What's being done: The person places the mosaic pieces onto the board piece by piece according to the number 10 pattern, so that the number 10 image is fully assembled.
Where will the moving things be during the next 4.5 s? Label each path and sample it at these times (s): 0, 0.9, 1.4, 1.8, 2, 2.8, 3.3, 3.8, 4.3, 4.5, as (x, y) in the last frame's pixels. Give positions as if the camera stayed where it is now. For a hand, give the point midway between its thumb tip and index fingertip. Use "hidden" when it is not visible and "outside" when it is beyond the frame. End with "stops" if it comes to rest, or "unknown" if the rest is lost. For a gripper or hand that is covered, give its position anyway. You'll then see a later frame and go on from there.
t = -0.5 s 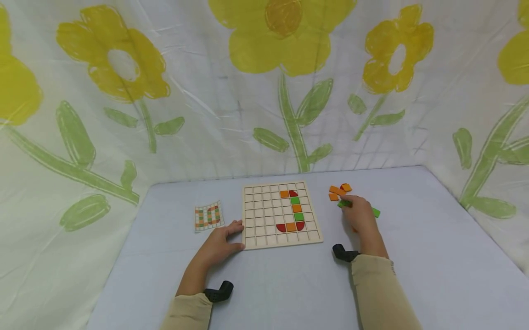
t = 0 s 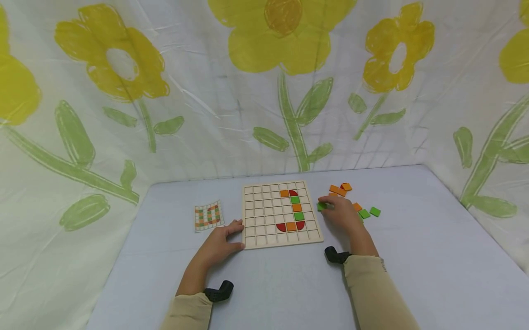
green square tile: (322, 207) (320, 206) (279, 219) stops
right hand: (318, 205) (317, 207) (278, 218) (278, 219) (279, 220) (278, 221) (274, 222) (288, 210) (327, 198) (325, 202)

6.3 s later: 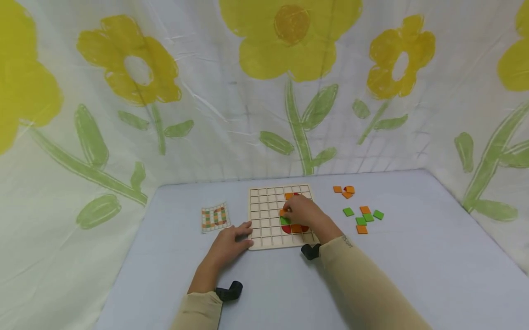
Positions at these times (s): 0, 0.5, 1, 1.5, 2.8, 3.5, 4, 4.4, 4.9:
green square tile: (348, 212) (348, 212) (348, 212) (348, 212) (344, 211) (328, 203) (283, 205) stops
right hand: (280, 216) (279, 213) (279, 212) (296, 206) (341, 212) (326, 207) (281, 208) stops

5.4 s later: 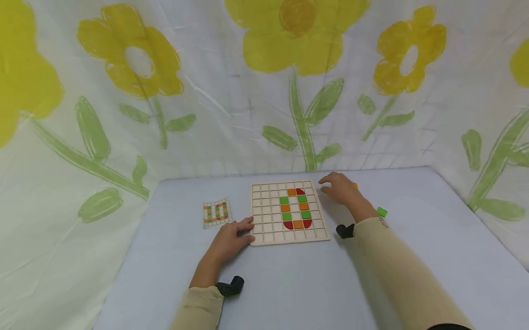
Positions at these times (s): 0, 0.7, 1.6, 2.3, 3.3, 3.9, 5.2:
red quarter-circle tile: hidden hidden (347, 192) (342, 193) (301, 188) (284, 193) (283, 193)
right hand: (317, 186) (346, 190) (347, 192) (339, 195) (298, 187) (279, 191) (324, 183)

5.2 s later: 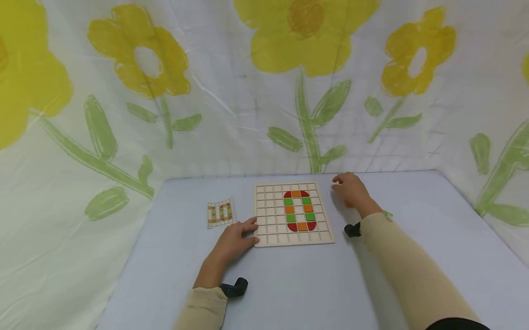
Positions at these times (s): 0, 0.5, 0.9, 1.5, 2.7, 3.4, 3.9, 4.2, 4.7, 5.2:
orange square tile: hidden (343, 189) (340, 191) (332, 189) (260, 196) stops
right hand: (329, 185) (337, 192) (337, 191) (330, 190) (257, 198) (257, 196) (259, 193) (282, 190) (351, 195) (384, 211)

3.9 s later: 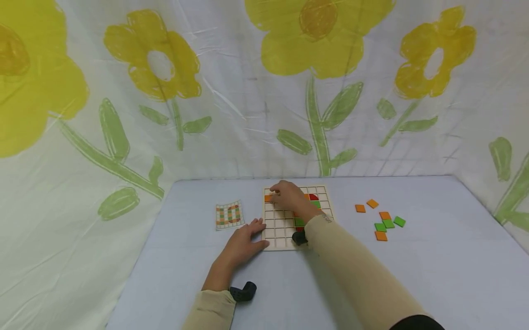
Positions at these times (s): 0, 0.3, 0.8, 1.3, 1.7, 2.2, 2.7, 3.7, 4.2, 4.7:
green square tile: (399, 221) (399, 221) (399, 220) (398, 220) (398, 221) (383, 207) (310, 200) (278, 195) stops
right hand: (268, 195) (291, 192) (362, 199) (396, 217) (395, 221) (378, 206) (307, 199) (273, 196) stops

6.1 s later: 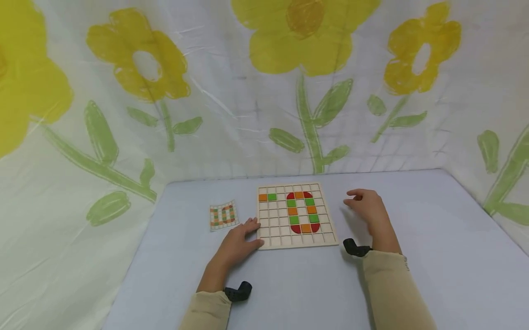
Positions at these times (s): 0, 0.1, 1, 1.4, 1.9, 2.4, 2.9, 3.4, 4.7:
orange square tile: hidden hidden (351, 204) (349, 204) (343, 203) (293, 203) (274, 204) stops
right hand: (342, 196) (346, 199) (350, 205) (346, 206) (341, 203) (292, 205) (271, 205) (269, 206) (372, 209)

